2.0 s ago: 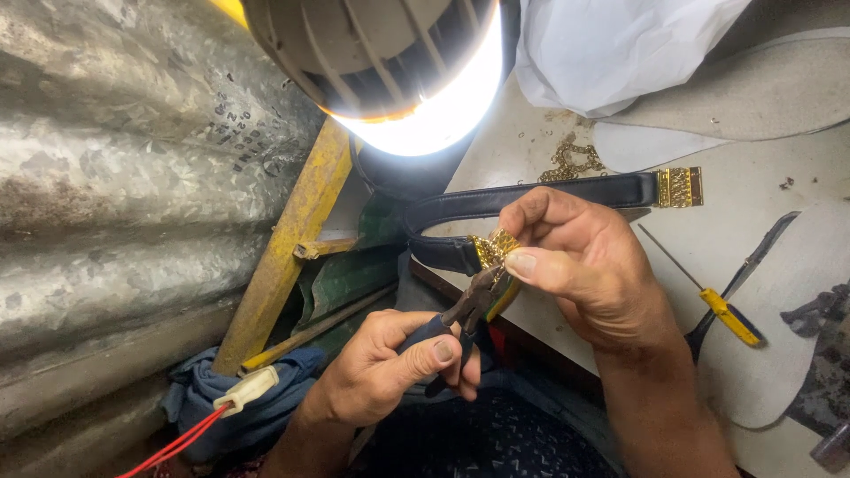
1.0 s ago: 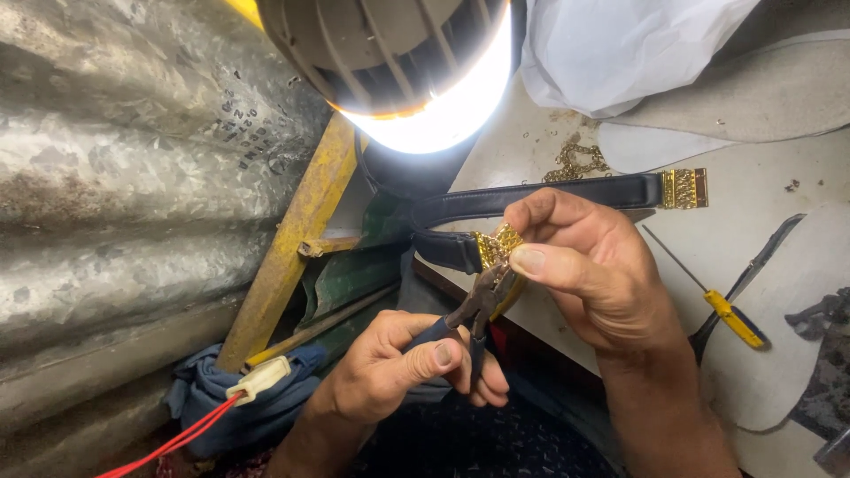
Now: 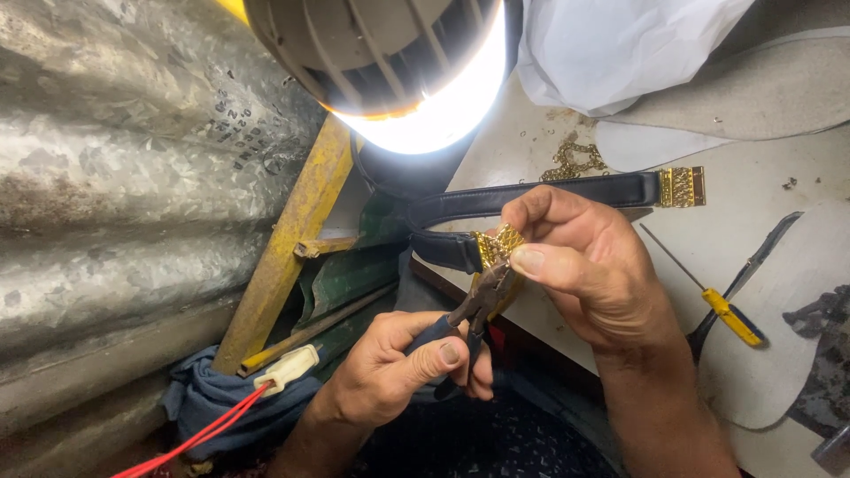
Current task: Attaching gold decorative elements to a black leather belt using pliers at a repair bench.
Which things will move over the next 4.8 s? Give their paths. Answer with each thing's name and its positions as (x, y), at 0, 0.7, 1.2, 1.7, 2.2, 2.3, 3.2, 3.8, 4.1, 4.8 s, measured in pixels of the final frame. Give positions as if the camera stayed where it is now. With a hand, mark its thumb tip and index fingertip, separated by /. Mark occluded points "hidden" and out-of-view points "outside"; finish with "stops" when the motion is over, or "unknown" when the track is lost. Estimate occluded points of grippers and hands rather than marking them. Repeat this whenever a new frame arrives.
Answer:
blue-handled cutting pliers: (467, 316) (449, 315) (409, 339) (410, 311) (447, 339) (436, 339) (455, 314) (454, 309) (456, 305) (458, 301)
left hand: (466, 345)/(481, 373) (461, 338)/(473, 362) (428, 329)/(397, 309) (459, 334)/(438, 327) (469, 359)/(483, 372) (460, 373)/(474, 370) (441, 350)/(464, 354) (441, 345)/(460, 345) (442, 343)/(458, 343) (446, 339)/(466, 336)
right hand: (520, 254)/(505, 226) (524, 231)/(512, 201) (532, 219)/(517, 191) (521, 233)/(507, 206) (519, 238)/(503, 214) (520, 237)/(506, 212) (516, 243)/(503, 223) stops

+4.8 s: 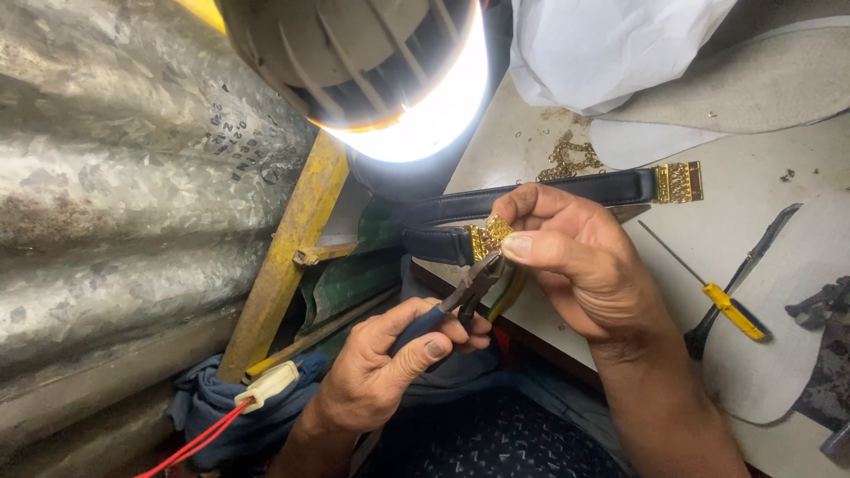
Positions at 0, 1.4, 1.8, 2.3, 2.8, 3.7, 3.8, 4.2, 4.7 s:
blue-handled cutting pliers: (454, 304) (459, 301) (470, 294) (480, 293) (481, 293) (482, 298) (481, 298) (481, 302) (510, 333)
left hand: (443, 342)/(464, 339) (452, 326)/(454, 342) (459, 329)/(480, 336) (479, 328)/(491, 334) (477, 331)/(493, 336) (471, 329)/(495, 343) (471, 330)/(491, 347) (469, 331)/(484, 350) (516, 348)/(487, 350)
right hand: (512, 243)/(496, 221) (512, 234)/(501, 209) (516, 226)/(509, 197) (524, 224)/(511, 194) (529, 222)/(513, 198) (528, 226)/(510, 201) (525, 226)/(510, 201) (528, 229)/(510, 212) (542, 222)/(533, 190)

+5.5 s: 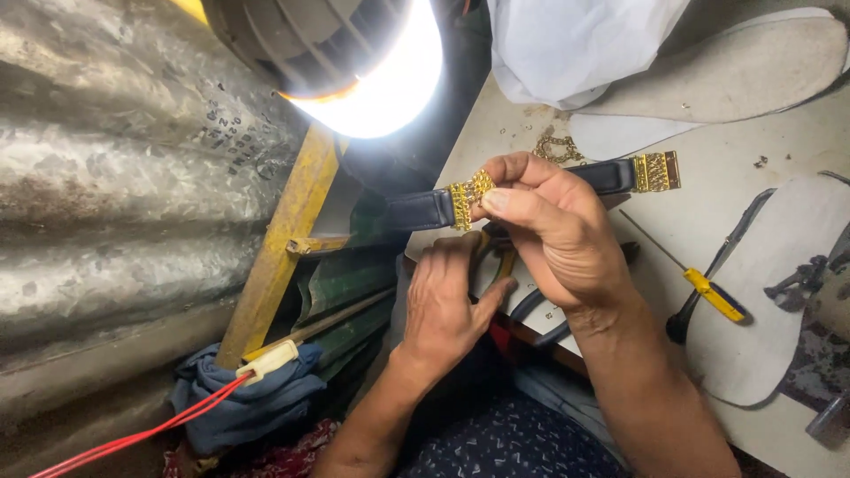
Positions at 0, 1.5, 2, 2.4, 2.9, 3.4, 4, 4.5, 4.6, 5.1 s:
rusty needle-nose pliers with red and black handles: hidden (416, 297) (417, 257) (420, 257) (420, 256) (423, 252) (425, 250) (424, 250) (423, 252) (432, 254)
left hand: (509, 279)/(481, 236) (431, 312)/(396, 342) (401, 278)/(394, 287) (412, 281)/(399, 285) (420, 281)/(402, 281) (420, 275)/(402, 281) (436, 270)/(398, 295) (418, 266)/(396, 295) (418, 271)/(397, 296) (455, 279)/(421, 287)

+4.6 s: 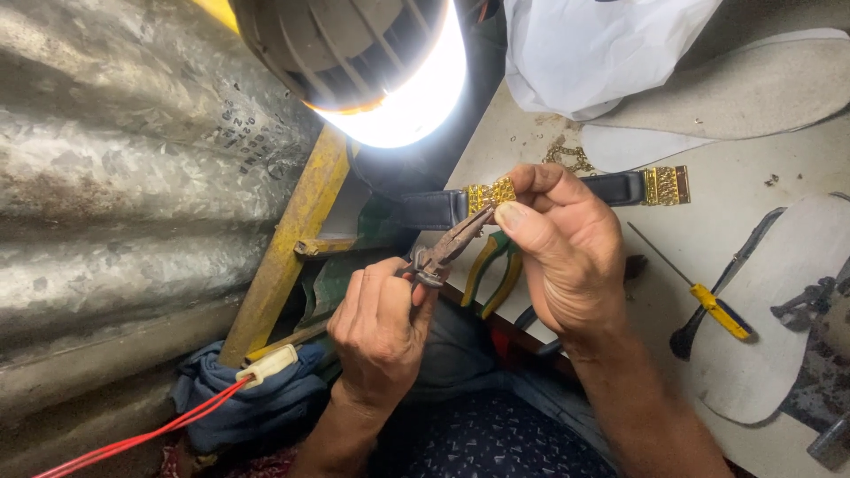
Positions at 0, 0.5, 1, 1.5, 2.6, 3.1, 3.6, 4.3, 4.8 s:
black leather belt with gold chain ends: (405, 210) (405, 210) (398, 214) (395, 211) (399, 216) (406, 213) (406, 210) (407, 235) (396, 222)
rusty needle-nose pliers with red and black handles: (434, 260) (441, 261) (438, 260) (422, 262) (423, 269) (437, 261) (437, 261) (503, 300) (540, 273)
left hand: (429, 279)/(406, 303) (465, 289)/(429, 295) (459, 280)/(427, 296) (429, 284)/(406, 306) (413, 291)/(393, 314) (441, 282)/(416, 306) (435, 278)/(415, 313) (502, 326)/(473, 335) (477, 314)/(462, 309)
right hand: (506, 213)/(508, 183) (496, 210)/(503, 188) (490, 211)/(496, 189) (495, 204)/(493, 178) (488, 216)/(491, 189) (499, 210)/(501, 181) (497, 209)/(503, 183) (545, 181)/(534, 154) (550, 175)/(532, 147)

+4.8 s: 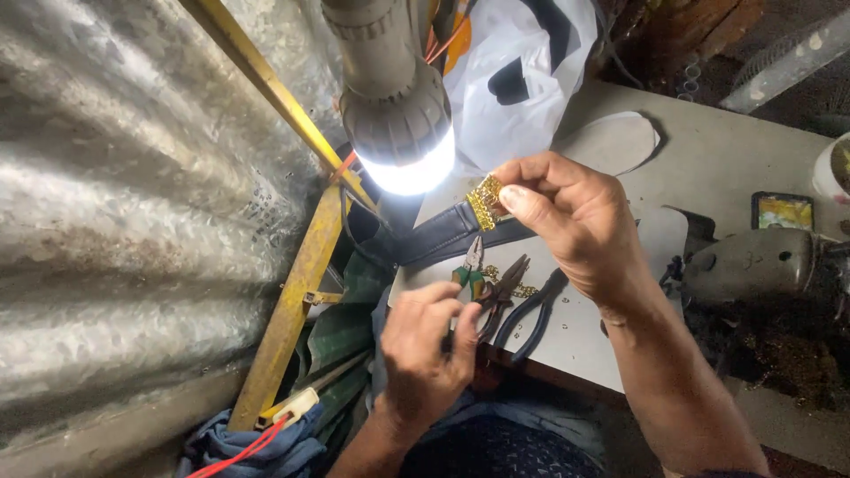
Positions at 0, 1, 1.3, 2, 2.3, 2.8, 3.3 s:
black leather belt with gold chain ends: (409, 246) (449, 198) (446, 204) (451, 205) (421, 223) (446, 235) (464, 239)
blue-handled cutting pliers: (535, 308) (535, 308) (535, 308) (535, 308) (535, 308) (535, 308) (579, 278)
left hand: (474, 306)/(462, 307) (437, 194)/(438, 175) (438, 194)/(439, 177) (440, 197)/(438, 175) (453, 202)/(442, 192) (519, 328)/(514, 326) (565, 299)/(571, 288)
right hand: (508, 196)/(493, 183) (478, 161)/(476, 164) (477, 161)/(474, 165) (484, 171)/(479, 166) (494, 170)/(491, 171) (539, 189)/(539, 199) (557, 203)/(553, 208)

